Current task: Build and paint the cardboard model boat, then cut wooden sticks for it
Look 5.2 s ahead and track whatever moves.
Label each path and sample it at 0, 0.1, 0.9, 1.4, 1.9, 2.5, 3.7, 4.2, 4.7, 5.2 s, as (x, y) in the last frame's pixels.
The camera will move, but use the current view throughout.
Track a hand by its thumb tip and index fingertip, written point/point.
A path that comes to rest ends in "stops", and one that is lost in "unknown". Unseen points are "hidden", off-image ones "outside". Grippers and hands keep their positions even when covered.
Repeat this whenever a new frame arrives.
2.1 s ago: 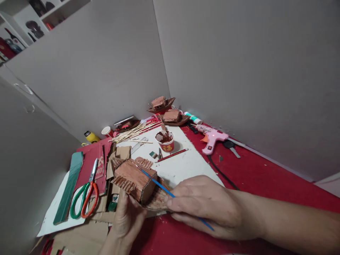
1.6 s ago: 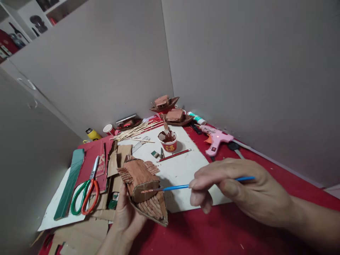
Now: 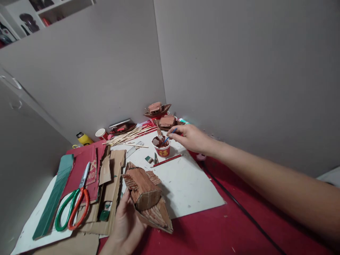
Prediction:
thin blue paintbrush: (170, 135) (170, 135) (173, 134) (185, 128) (182, 166) (176, 176) (177, 191) (188, 179) (187, 178) (182, 188)
right hand: (169, 134)/(166, 138) (167, 138)/(165, 142) (173, 131)/(173, 136) (187, 120)/(188, 128) (190, 156)/(186, 162) (179, 167)/(180, 175) (182, 184)/(177, 189) (192, 174)/(188, 179) (193, 172)/(187, 178) (187, 182)/(181, 186)

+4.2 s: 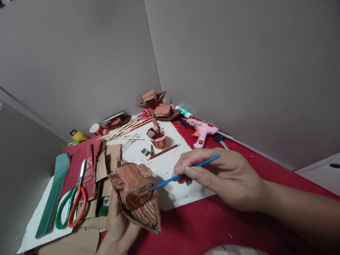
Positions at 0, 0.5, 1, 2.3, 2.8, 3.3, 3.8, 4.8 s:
thin blue paintbrush: (180, 176) (178, 175) (173, 186) (189, 177) (194, 175) (177, 192) (178, 192) (198, 172)
right hand: (184, 170)/(180, 175) (184, 168)/(179, 174) (179, 178)/(172, 183) (194, 176)/(189, 176) (197, 173)/(194, 175) (180, 188)/(175, 192) (181, 191)/(176, 195) (197, 170)/(193, 172)

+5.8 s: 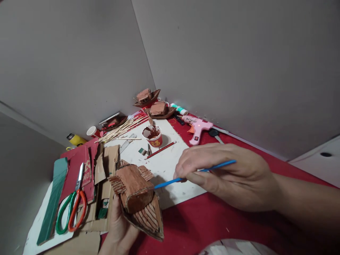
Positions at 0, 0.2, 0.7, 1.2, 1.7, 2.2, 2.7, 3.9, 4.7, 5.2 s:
brown cardboard model boat: (136, 194) (134, 193) (136, 196) (138, 197) (137, 198) (138, 199) (138, 197) (142, 199) (142, 196) (141, 195)
thin blue paintbrush: (189, 176) (188, 174) (178, 183) (176, 187) (184, 182) (188, 177) (181, 182) (169, 122) (160, 119) (162, 124)
left hand: (121, 193)/(133, 183) (115, 193)/(129, 182) (120, 194)/(132, 184) (122, 193)/(136, 182) (119, 194)/(134, 185) (122, 195)/(137, 185) (122, 194)/(136, 184) (126, 195)/(138, 188) (122, 193)/(133, 185) (123, 192)/(131, 184)
right hand: (184, 177)/(182, 180) (186, 170)/(184, 177) (178, 178)/(178, 186) (178, 184)/(176, 190) (183, 178)/(183, 187) (184, 177)/(181, 179) (179, 180)/(178, 187) (170, 117)/(168, 122) (157, 117)/(158, 123) (159, 121)/(161, 125)

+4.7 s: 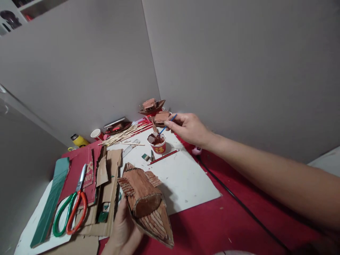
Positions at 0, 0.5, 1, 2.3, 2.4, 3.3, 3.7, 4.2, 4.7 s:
thin blue paintbrush: (167, 126) (169, 130) (179, 133) (182, 162) (182, 162) (180, 169) (181, 174) (184, 181) (188, 170)
left hand: (125, 195)/(138, 187) (126, 194)/(136, 186) (128, 191)/(141, 183) (127, 193)/(143, 185) (128, 193)/(141, 186) (130, 192)/(144, 187) (130, 193)/(144, 185) (129, 194)/(144, 187) (131, 194)/(145, 188)
right hand: (165, 124)/(165, 129) (166, 127)/(168, 131) (182, 126)/(185, 132) (186, 152)/(186, 159) (184, 152)/(184, 160) (181, 163)/(181, 168) (183, 168)/(184, 174) (186, 180)/(182, 182) (190, 164)/(187, 171)

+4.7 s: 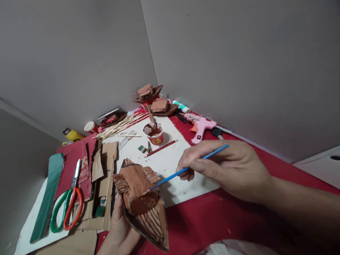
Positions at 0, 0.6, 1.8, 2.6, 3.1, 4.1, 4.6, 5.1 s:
thin blue paintbrush: (186, 169) (192, 162) (186, 178) (187, 175) (189, 178) (186, 198) (189, 186) (192, 175)
right hand: (188, 163)/(185, 169) (191, 153)/(192, 161) (185, 173)/(186, 180) (187, 172)/(187, 177) (191, 174)/(186, 178) (193, 201)/(186, 203) (196, 189)/(188, 191) (195, 172)/(193, 177)

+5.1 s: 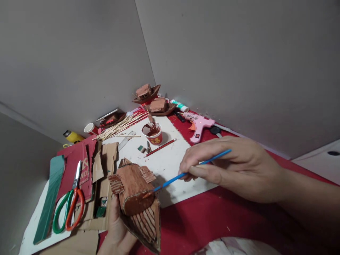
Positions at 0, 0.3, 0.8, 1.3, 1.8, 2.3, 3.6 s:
brown cardboard model boat: (136, 198) (137, 198) (140, 199) (141, 200) (140, 200) (145, 200) (143, 197)
thin blue paintbrush: (186, 174) (188, 171) (183, 178) (184, 182) (186, 183) (185, 185) (193, 174)
left hand: (119, 193)/(132, 185) (122, 193)/(139, 189) (123, 193)/(140, 189) (123, 194)/(138, 189) (124, 194)/(137, 188) (124, 196)/(136, 188) (120, 194)/(131, 184)
right hand: (189, 170)/(187, 175) (189, 169)/(187, 173) (186, 174)/(181, 178) (188, 178)/(185, 183) (189, 177)/(185, 183) (191, 184)/(184, 186) (194, 170)/(192, 175)

